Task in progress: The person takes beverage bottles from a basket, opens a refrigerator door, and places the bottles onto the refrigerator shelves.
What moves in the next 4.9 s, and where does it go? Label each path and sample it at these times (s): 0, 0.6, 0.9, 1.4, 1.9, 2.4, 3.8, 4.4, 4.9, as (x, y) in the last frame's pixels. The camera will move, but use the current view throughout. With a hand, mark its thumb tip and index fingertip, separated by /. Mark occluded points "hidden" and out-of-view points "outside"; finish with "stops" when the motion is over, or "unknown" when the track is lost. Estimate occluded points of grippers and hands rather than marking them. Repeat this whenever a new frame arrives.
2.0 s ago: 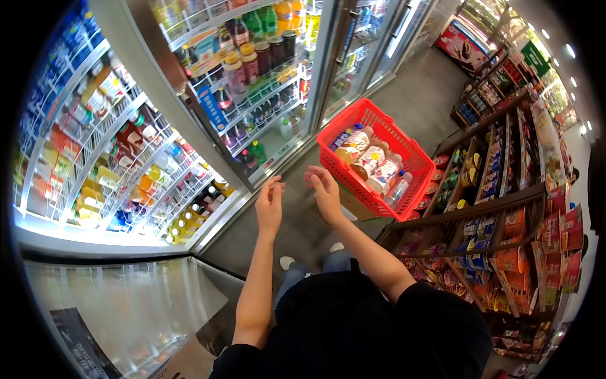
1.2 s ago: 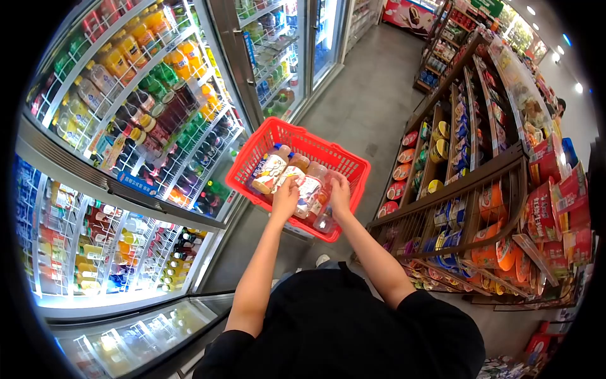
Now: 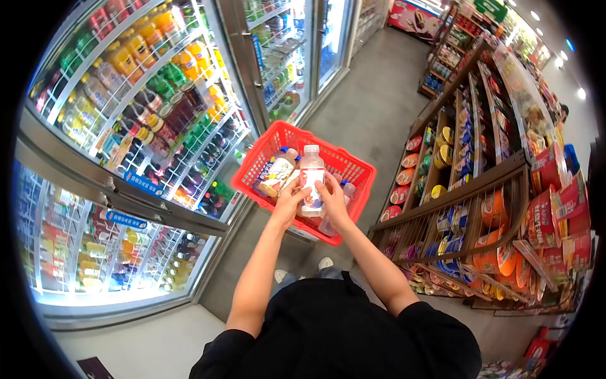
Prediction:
cloudy white drink bottle with red and white label: (312, 181) (207, 197) (160, 216) (127, 221) (121, 207) (126, 186) (137, 253) (145, 279) (127, 266)
glass refrigerator door with metal frame: (114, 242) (114, 242) (114, 242) (114, 242) (114, 242) (53, 245) (88, 318) (104, 377) (94, 342)
left hand: (310, 190)/(308, 177) (205, 212)/(194, 199) (156, 234)/(146, 218) (117, 242)/(116, 226) (110, 222)/(105, 219) (117, 198)/(117, 202) (134, 282)/(154, 287) (129, 332)/(122, 317) (112, 310)/(112, 289)
right hand: (317, 181)/(321, 172) (214, 215)/(208, 190) (167, 245)/(157, 214) (129, 247)/(123, 222) (121, 231)/(117, 207) (124, 205)/(122, 185) (146, 281)/(134, 252) (161, 311)/(141, 277) (142, 297)/(123, 263)

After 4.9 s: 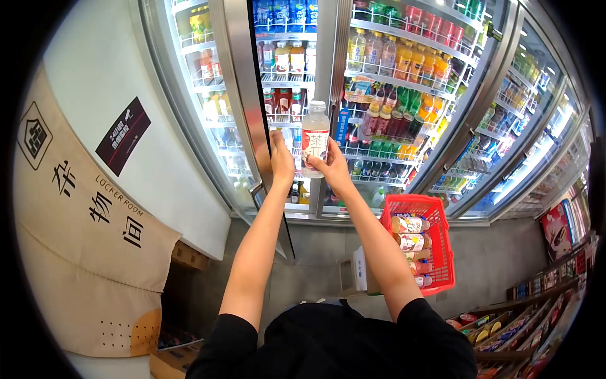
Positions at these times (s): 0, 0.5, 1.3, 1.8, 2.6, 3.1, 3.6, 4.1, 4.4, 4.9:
cloudy white drink bottle with red and white label: (315, 139) (302, 131) (254, 93) (268, 79) (301, 58) (307, 54) (312, 62) stops
glass refrigerator door with metal frame: (216, 114) (166, 122) (171, 100) stops
left hand: (275, 132)/(281, 129) (238, 138)/(238, 136) (247, 100)/(243, 92) (260, 83)/(259, 76) (292, 64)/(291, 54) (298, 59)/(297, 47) (305, 66)/(305, 59) (302, 69)/(302, 61) (287, 68)/(290, 63) (282, 92)/(287, 90)
right hand: (310, 158)/(321, 135) (300, 148)/(308, 128) (252, 104)/(260, 90) (263, 87)/(271, 77) (294, 67)/(307, 56) (303, 61)/(312, 50) (307, 65)/(317, 57) (306, 70)/(320, 60) (296, 77)/(308, 65) (291, 98)/(294, 91)

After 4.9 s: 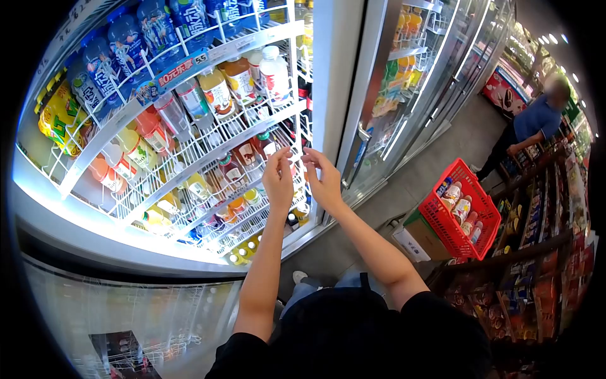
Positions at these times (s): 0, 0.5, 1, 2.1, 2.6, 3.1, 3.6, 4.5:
amber tea bottle with yellow and white label: (461, 209) (461, 209) (461, 209) (461, 209) (464, 210) (475, 211) (488, 217) (433, 238)
left hand: (283, 158)/(287, 150) (401, 202)/(404, 196) (473, 235)/(475, 231) (465, 202)/(465, 200) (464, 205)/(461, 202) (475, 209)/(471, 204) (494, 227)/(484, 216) (445, 253)/(423, 240)
right hand: (310, 163)/(307, 148) (429, 207)/(426, 202) (492, 242)/(491, 237) (475, 208)/(477, 209) (464, 208)/(470, 211) (480, 211)/(478, 210) (493, 223)/(489, 211) (442, 244)/(432, 226)

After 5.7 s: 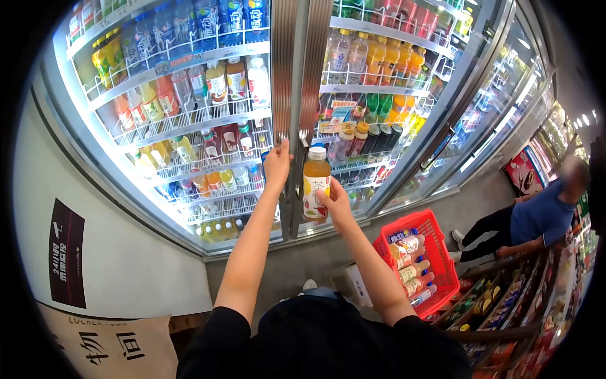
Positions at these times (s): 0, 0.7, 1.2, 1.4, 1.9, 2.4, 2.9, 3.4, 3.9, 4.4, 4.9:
amber tea bottle with yellow and white label: (316, 184) (316, 159) (329, 161) (325, 181) (320, 259) (311, 311) (317, 318) (295, 266) (258, 262) (225, 223) (228, 173)
glass refrigerator door with metal frame: (185, 123) (193, 124) (193, 125) (189, 146) (169, 202) (158, 282) (117, 297) (117, 297) (78, 319) (88, 243) (88, 243)
left hand: (288, 140)/(287, 150) (288, 140)/(297, 158) (289, 155)/(297, 174) (291, 180)/(299, 201) (282, 257)/(280, 263) (243, 345)/(237, 342) (279, 302)/(276, 294) (276, 288)/(276, 267) (209, 308)/(198, 278) (219, 251)/(212, 220) (224, 192)/(217, 170)
right hand: (316, 194)/(321, 177) (317, 164)/(317, 151) (330, 171)/(332, 157) (325, 188)/(328, 174) (319, 271)/(325, 249) (314, 330)/(316, 301) (320, 337)/(324, 306) (295, 286)/(299, 257) (260, 283)/(262, 251) (220, 243)/(232, 212) (225, 185)/(238, 162)

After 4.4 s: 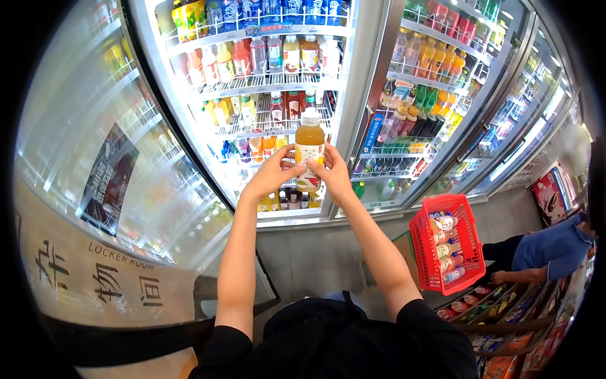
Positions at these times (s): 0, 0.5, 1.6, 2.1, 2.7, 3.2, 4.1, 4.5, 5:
amber tea bottle with yellow and white label: (310, 152) (310, 121) (314, 51) (313, 58) stops
left hand: (305, 169)/(298, 148) (309, 129)/(301, 115) (307, 61)/(302, 46) (307, 66)/(301, 53) (306, 69)/(302, 57) (326, 92)/(324, 78) (398, 192)/(403, 183) (394, 226)/(400, 218) (443, 232)/(447, 227)
right hand: (308, 162)/(318, 142) (312, 123)/(321, 111) (313, 57)/(321, 44) (312, 62)/(320, 51) (315, 76)/(317, 61) (348, 110)/(346, 96) (419, 199)/(424, 190) (418, 236)/(424, 229) (459, 248)/(464, 242)

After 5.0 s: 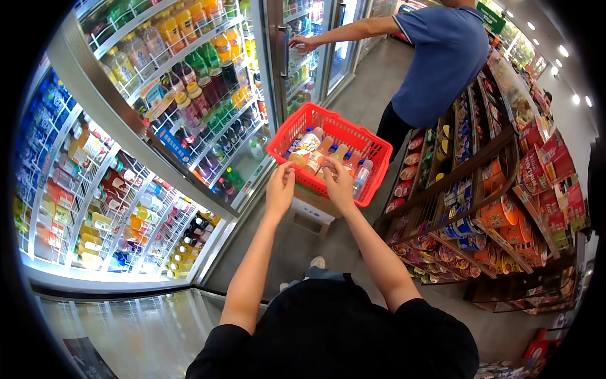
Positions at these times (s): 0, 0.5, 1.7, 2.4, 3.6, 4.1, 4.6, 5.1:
pale yellow drink bottle with brown and white label: (306, 147) (306, 147) (310, 146) (309, 135) (196, 152) (175, 150) (179, 168) (194, 213)
glass refrigerator door with metal frame: (128, 332) (128, 332) (128, 332) (128, 332) (75, 202) (77, 199) (92, 221) (111, 260)
left hand: (291, 174)/(292, 163) (302, 151)/(302, 142) (306, 143)/(305, 145) (306, 132)/(305, 129) (134, 156)/(141, 163) (137, 148)/(141, 163) (155, 196)/(166, 215) (178, 278)/(195, 283)
right hand: (326, 169)/(326, 158) (337, 153)/(337, 144) (311, 137)/(316, 141) (311, 134)/(318, 132) (196, 159)/(196, 139) (174, 155)/(176, 139) (179, 175)/(179, 155) (200, 225)/(188, 195)

